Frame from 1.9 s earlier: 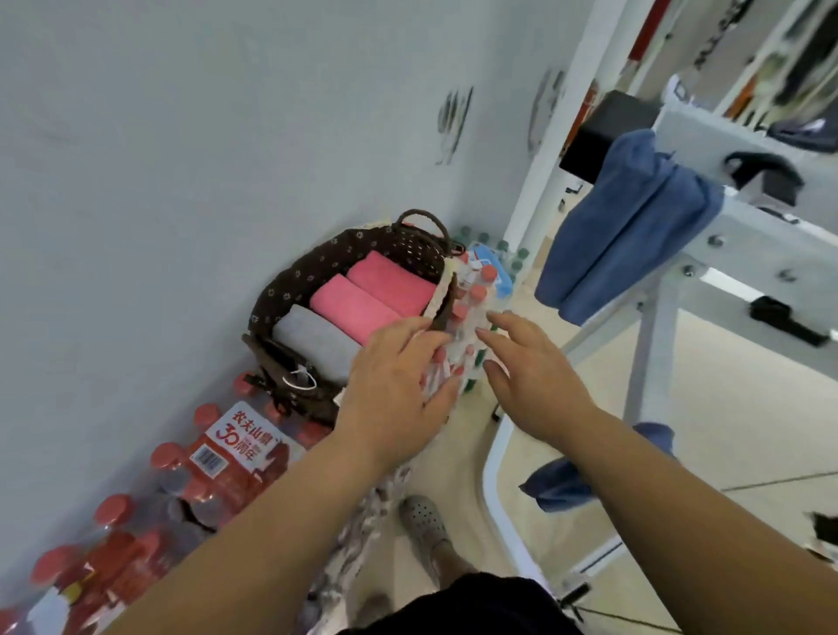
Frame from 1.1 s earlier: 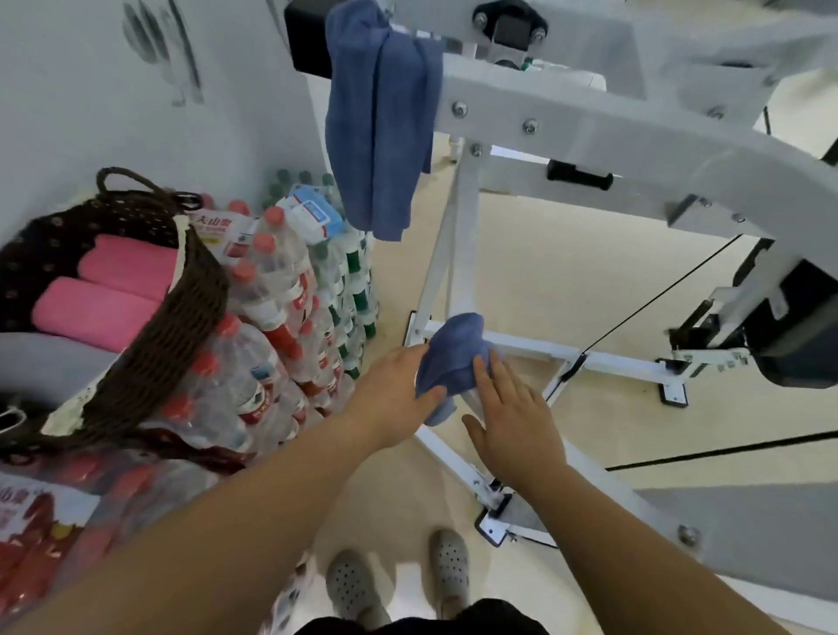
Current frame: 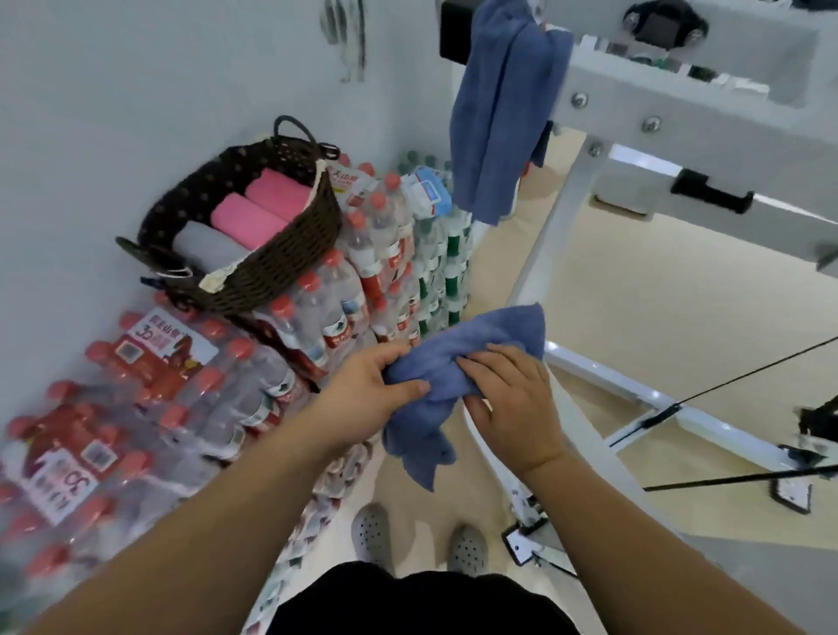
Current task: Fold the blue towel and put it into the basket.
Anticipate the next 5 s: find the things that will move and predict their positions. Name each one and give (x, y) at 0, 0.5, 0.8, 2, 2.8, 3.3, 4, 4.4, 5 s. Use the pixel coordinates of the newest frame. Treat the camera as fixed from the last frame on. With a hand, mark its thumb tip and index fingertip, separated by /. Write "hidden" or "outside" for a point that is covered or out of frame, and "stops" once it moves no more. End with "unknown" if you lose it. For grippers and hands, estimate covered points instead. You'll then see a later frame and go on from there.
blue towel: (443, 380) (239, 515) outside (131, 580) (85, 454) (117, 443) (103, 455) (131, 414) (111, 414)
left hand: (423, 386)/(419, 380) (232, 528)/(215, 482) outside outside outside (77, 471)/(14, 462) outside (30, 603)/outside outside
right hand: (468, 380)/(466, 362) (208, 501)/(212, 499) outside (113, 502)/(142, 506) (53, 295)/(48, 284) (94, 420)/(110, 361) (67, 402)/(93, 344) (10, 534)/outside outside

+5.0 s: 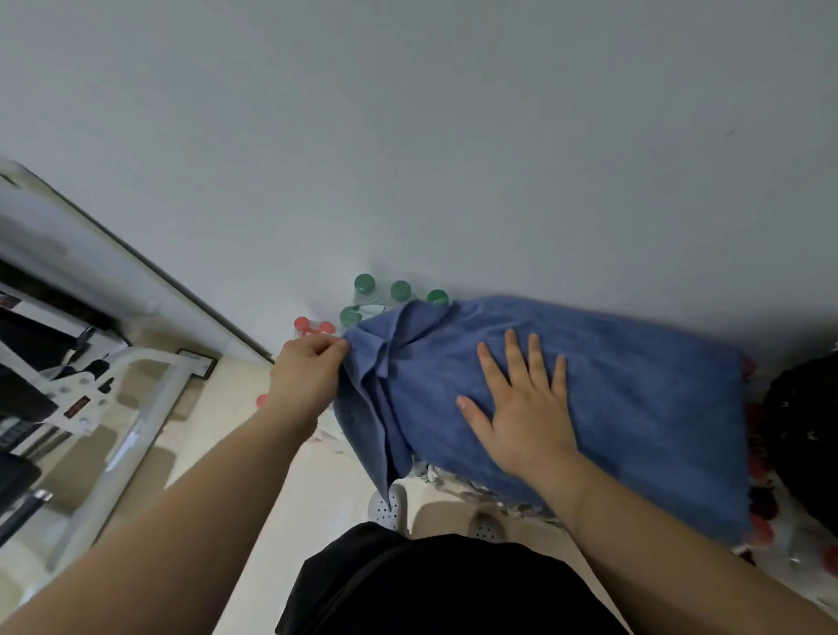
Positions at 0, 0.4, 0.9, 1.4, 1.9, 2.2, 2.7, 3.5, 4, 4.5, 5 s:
blue towel: (576, 399) (478, 385) (460, 378) (448, 376) (424, 366) (436, 373) (423, 349) (459, 347) (540, 378) (577, 396) (588, 397)
left hand: (341, 341)/(353, 356) (324, 299)/(323, 319) (350, 348)/(333, 339) (302, 296)/(307, 300) (315, 325)/(328, 311) (320, 361)/(309, 340) (280, 392)/(285, 388) (328, 401)/(327, 391) (575, 469)/(569, 475) (593, 473)/(621, 457) (650, 480)/(659, 484)
right hand: (462, 396)/(485, 343) (464, 389)/(488, 342) (354, 370)/(378, 327) (356, 368)/(409, 334) (319, 298)/(339, 281) (317, 293)/(339, 290) (289, 255)/(323, 242) (371, 259)/(385, 242) (583, 296)/(594, 281) (624, 352)/(628, 294) (619, 371)/(653, 325)

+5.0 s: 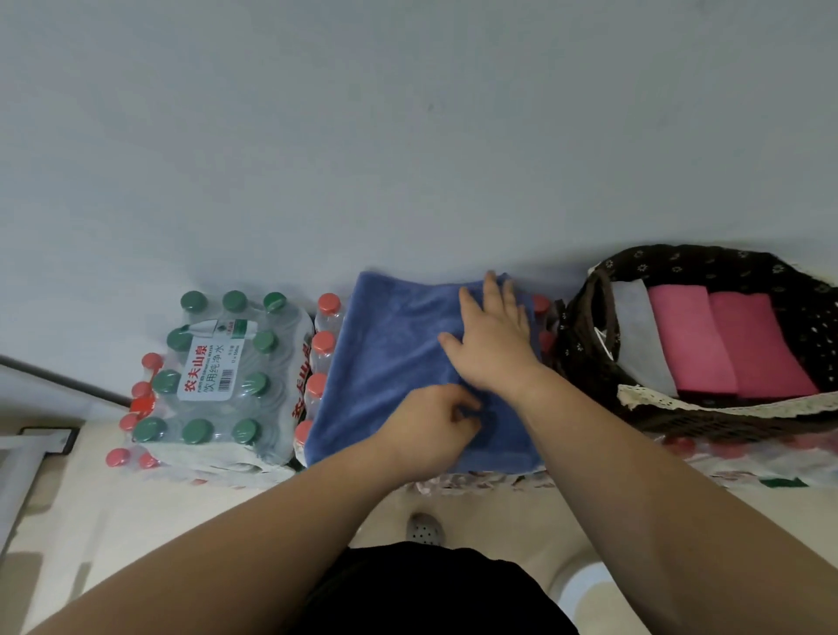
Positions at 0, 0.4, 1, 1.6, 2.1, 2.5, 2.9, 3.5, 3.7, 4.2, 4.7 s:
blue towel: (416, 360) (421, 402) (410, 347) (232, 348) (207, 378) (227, 362) (232, 371) (252, 373) stops
left hand: (469, 418)/(479, 419) (324, 419)/(305, 420) (302, 438)/(289, 448) (115, 437)/(108, 438) (114, 389)/(105, 384) (269, 439)/(256, 416) (323, 420)/(296, 421) (357, 420)/(327, 431) (350, 431)/(333, 442) (318, 401)/(293, 417) (285, 413)/(265, 429)
right hand: (442, 330)/(466, 285) (336, 335)/(341, 299) (298, 320)/(331, 282) (106, 329)/(159, 281) (276, 313)/(301, 286) (303, 316)/(316, 303) (344, 311)/(322, 296) (384, 320)/(372, 296) (384, 322)/(370, 299) (318, 348)/(329, 326) (346, 353)/(350, 295)

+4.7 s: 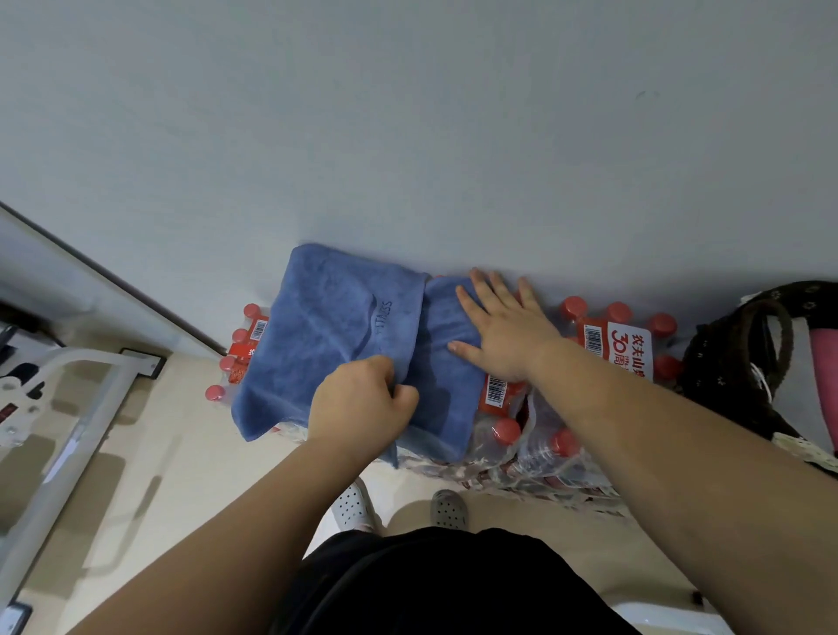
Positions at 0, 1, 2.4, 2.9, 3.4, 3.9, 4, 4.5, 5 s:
blue towel: (364, 343) (352, 341) (386, 357) (363, 363) (318, 405) (321, 506) (321, 503) (371, 374) (379, 313)
left hand: (396, 388)/(377, 400) (371, 406)/(362, 402) (340, 291)/(347, 244) (295, 269)/(297, 266) (178, 291)/(181, 297) (154, 392)/(114, 400) (167, 392)/(152, 370) (269, 269)/(278, 269) (295, 211)/(306, 203)
right hand: (453, 340)/(462, 282) (394, 268)/(400, 242) (486, 302)/(491, 301) (494, 312)/(483, 305) (544, 403)/(529, 398) (555, 487)/(552, 480) (540, 458)/(523, 433) (506, 318)/(503, 306) (516, 252)/(507, 243)

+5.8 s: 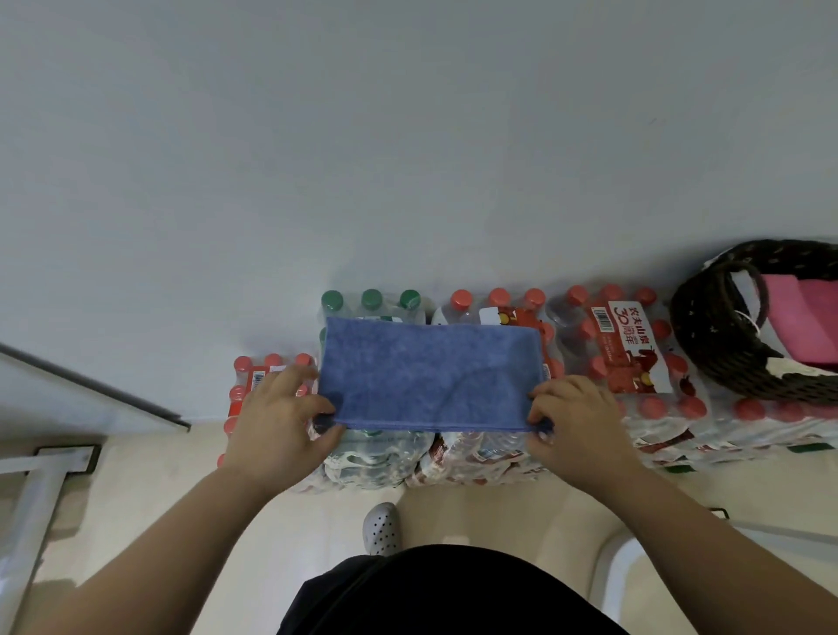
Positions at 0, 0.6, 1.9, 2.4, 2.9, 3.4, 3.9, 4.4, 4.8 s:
blue towel: (429, 376) (425, 370) (532, 367) (527, 368) (520, 357) (493, 359) (481, 365) (505, 354) (536, 359)
left hand: (336, 425)/(326, 423) (397, 374)/(374, 325) (512, 359)/(520, 297) (520, 360)/(506, 337) (530, 384)/(499, 323) (479, 361)/(457, 316) (475, 360)/(461, 346) (491, 344)/(478, 328) (528, 340)/(520, 323)
right hand: (531, 436)/(536, 430) (461, 364)/(494, 319) (565, 332)/(544, 312) (535, 366)/(531, 345) (527, 380)/(520, 322) (511, 359)/(517, 305) (494, 360)/(504, 315) (514, 381)/(518, 331) (552, 339)/(542, 304)

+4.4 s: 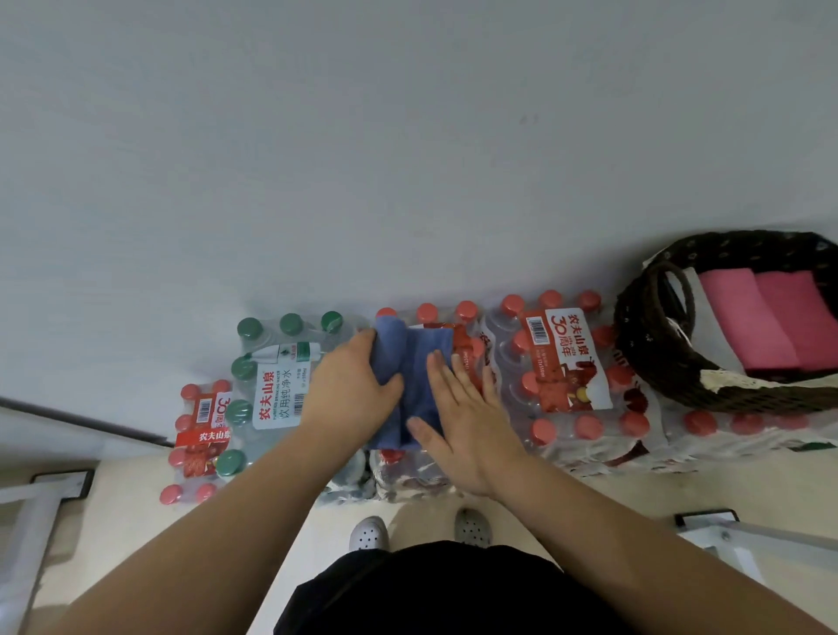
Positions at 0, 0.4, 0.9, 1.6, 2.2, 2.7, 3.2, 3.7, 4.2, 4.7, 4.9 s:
blue towel: (411, 380) (438, 383) (444, 363) (436, 380) (521, 331) (725, 306) (665, 316) (649, 318) (682, 314) (690, 300) (690, 300)
left hand: (395, 370)/(382, 353) (437, 363)/(434, 343) (465, 383)/(437, 327) (441, 384)/(431, 340) (549, 330)/(544, 266) (737, 295)/(714, 250) (691, 316)/(680, 257) (685, 313)/(675, 254) (709, 326)/(708, 256) outside outside
right hand: (413, 412)/(433, 352) (450, 364)/(454, 322) (449, 400)/(450, 343) (449, 395)/(452, 344) (545, 309)/(546, 262) (794, 269)/(778, 235) (704, 300)/(701, 251) (676, 308)/(673, 259) (710, 303)/(713, 246) outside outside

